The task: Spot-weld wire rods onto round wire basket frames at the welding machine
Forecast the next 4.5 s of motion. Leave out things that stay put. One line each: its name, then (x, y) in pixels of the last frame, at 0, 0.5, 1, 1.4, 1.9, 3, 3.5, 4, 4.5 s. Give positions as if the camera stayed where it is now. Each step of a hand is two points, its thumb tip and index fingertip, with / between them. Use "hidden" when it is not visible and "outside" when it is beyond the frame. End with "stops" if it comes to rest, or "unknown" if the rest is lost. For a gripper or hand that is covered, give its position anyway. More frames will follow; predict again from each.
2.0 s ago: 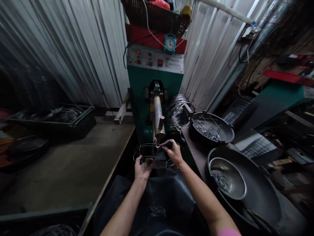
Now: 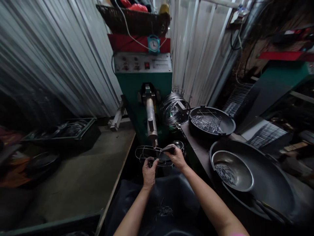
flat dark metal strip: (169, 149) (163, 144) (178, 149) (167, 148) (162, 143) (179, 152) (168, 151) (163, 144) (180, 150)
left hand: (157, 159)/(154, 159) (152, 156)/(150, 156) (146, 157)/(145, 159) (140, 160)/(141, 164) (140, 157)/(143, 161) (159, 159)/(154, 161) (151, 161)/(147, 164) (148, 155)/(147, 157) (158, 156)/(154, 157)
right hand: (164, 152)/(166, 150) (158, 148)/(160, 146) (172, 150)/(174, 147) (163, 151)/(163, 150) (158, 147)/(159, 145) (173, 155)/(173, 153) (164, 154)/(163, 153) (157, 147)/(158, 146) (175, 151)/(174, 150)

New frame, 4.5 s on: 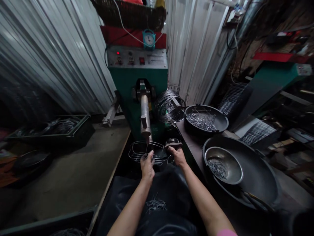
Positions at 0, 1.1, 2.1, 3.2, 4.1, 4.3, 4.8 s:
round wire basket frame: (149, 153) (148, 157) (149, 153) (154, 155) (150, 167) (149, 166) (144, 167)
flat dark metal strip: (174, 146) (159, 143) (176, 143) (177, 147) (161, 151) (164, 150) (162, 156)
left hand: (152, 151)/(148, 153) (143, 156)/(144, 161) (151, 160)/(142, 157) (158, 158)/(148, 156) (151, 167)/(140, 168) (151, 168)/(139, 167) (145, 167)/(134, 163)
right hand: (169, 147)/(169, 146) (154, 148)/(155, 147) (170, 144)/(170, 142) (170, 151)/(169, 148) (155, 157)/(155, 155) (157, 157)/(158, 155) (157, 160)/(157, 155)

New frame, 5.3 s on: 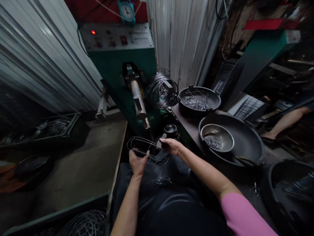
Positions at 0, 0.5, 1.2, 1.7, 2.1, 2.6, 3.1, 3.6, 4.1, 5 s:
round wire basket frame: (148, 150) (146, 148) (147, 147) (147, 143) (147, 140) (149, 135) (150, 136) (152, 138) (148, 138) (151, 135)
flat dark metal strip: (162, 141) (177, 131) (162, 135) (159, 132) (156, 129) (154, 126) (152, 124) (169, 125) (163, 126) hidden
left hand: (148, 150)/(138, 150) (146, 148)/(136, 149) (149, 147)/(139, 148) (148, 143)/(139, 146) (148, 140)/(139, 142) (148, 135)/(140, 137) (148, 136)/(140, 138) (148, 137)/(140, 140) (143, 137)/(138, 142) (146, 136)/(145, 126)
right hand: (159, 139)/(160, 143) (173, 132)/(173, 130) (158, 140)/(158, 137) (154, 136)/(155, 135) (152, 133)/(152, 131) (150, 129)/(151, 127) (149, 127)/(150, 127) (168, 124)/(169, 122) (160, 129)/(157, 126) (157, 128)/(155, 127)

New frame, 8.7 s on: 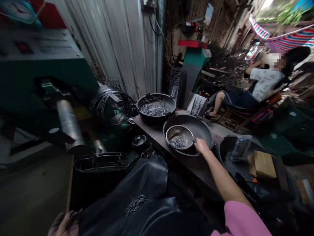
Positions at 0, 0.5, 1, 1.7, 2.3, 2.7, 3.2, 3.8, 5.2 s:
round wire basket frame: (104, 163) (104, 163) (105, 161) (50, 215) (103, 210) (107, 197) (82, 205) (89, 205) (98, 210)
right hand: (195, 143)/(194, 142) (160, 141)/(159, 138) (111, 155)/(111, 153) (82, 171)/(84, 170) (127, 170)/(129, 169) (130, 165)/(132, 165) (133, 188)/(131, 185) (136, 204)/(135, 201) (149, 198)/(149, 200)

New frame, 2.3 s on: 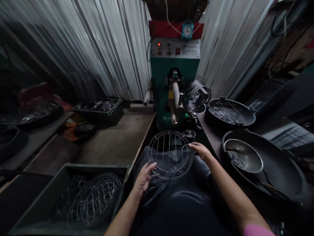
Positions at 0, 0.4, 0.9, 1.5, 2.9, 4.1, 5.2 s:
round wire basket frame: (170, 155) (172, 151) (158, 145) (160, 148) (164, 153) (172, 155) (176, 156)
left hand: (155, 163)/(154, 161) (156, 151)/(155, 153) (146, 156)/(146, 156) (147, 157)/(146, 157) (151, 162)/(146, 156) (158, 163)/(154, 157) (187, 164)/(183, 153)
right hand: (188, 145)/(188, 146) (190, 144)/(190, 145) (181, 160)/(180, 158) (177, 173)/(176, 170) (189, 177)/(187, 178) (191, 147)/(188, 147) (192, 151)/(191, 152)

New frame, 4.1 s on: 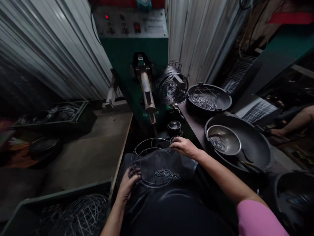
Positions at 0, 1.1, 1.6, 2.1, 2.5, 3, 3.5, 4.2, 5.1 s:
left hand: (139, 175)/(136, 167) (172, 166)/(167, 155) (169, 165)/(166, 161) (169, 168)/(167, 165) (169, 169)/(166, 164) (170, 166)/(167, 162) (170, 171)/(167, 168) (169, 168)/(167, 165) (163, 159)/(157, 155)
right hand: (173, 149)/(170, 148) (176, 151)/(175, 152) (174, 152)/(173, 150) (174, 157)/(175, 155) (172, 158)/(174, 154) (175, 152)/(174, 150) (176, 158)/(178, 157) (173, 155)/(174, 155) (179, 161)/(177, 159)

